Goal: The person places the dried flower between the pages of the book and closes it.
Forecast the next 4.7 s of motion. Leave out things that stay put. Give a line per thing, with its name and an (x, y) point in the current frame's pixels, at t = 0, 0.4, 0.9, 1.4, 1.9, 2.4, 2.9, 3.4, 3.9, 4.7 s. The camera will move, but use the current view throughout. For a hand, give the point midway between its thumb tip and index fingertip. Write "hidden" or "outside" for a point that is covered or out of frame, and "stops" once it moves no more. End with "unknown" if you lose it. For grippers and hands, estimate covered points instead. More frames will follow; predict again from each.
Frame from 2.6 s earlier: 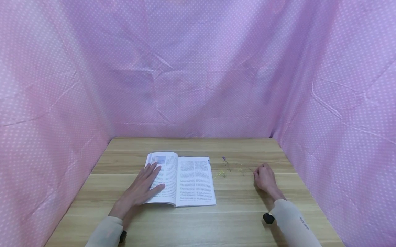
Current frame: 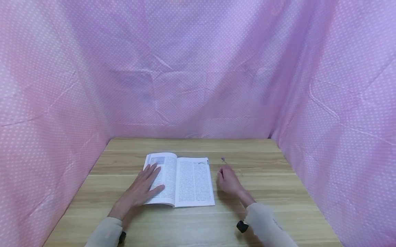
thin curved dried flower stem: (207, 165) (197, 168) (192, 171) stops
right hand: (218, 176) (206, 178) (200, 180) (199, 181) (199, 181) (197, 181) (197, 181) (201, 189) (205, 195) (205, 195)

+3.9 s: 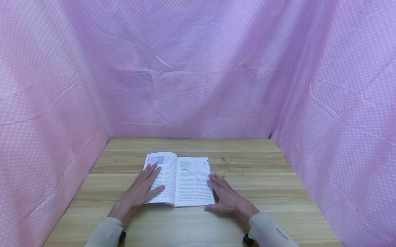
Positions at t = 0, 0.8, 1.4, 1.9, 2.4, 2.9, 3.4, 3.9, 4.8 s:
right hand: (205, 195) (205, 195) (205, 195) (206, 195) (206, 196) (206, 197) (205, 197) (200, 189) (184, 185)

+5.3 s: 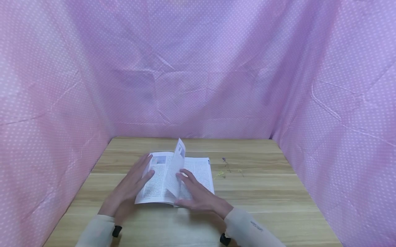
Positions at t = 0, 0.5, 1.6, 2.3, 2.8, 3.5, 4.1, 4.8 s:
left hand: (150, 164) (155, 165) (164, 181) unknown
right hand: (173, 189) (165, 200) (185, 192) (225, 175) (239, 174) (242, 179) stops

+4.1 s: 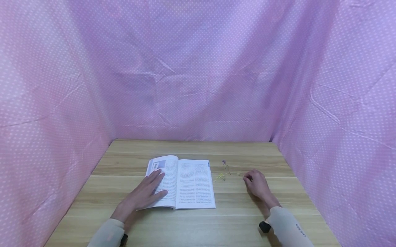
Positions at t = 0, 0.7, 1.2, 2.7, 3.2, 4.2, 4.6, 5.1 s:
yellow dried flower sprig: (240, 174) (239, 177) (238, 177) (195, 178) (192, 176) stops
right hand: (244, 181) (245, 181) (245, 181) (200, 180) (199, 182) (192, 179) (195, 181) (199, 188)

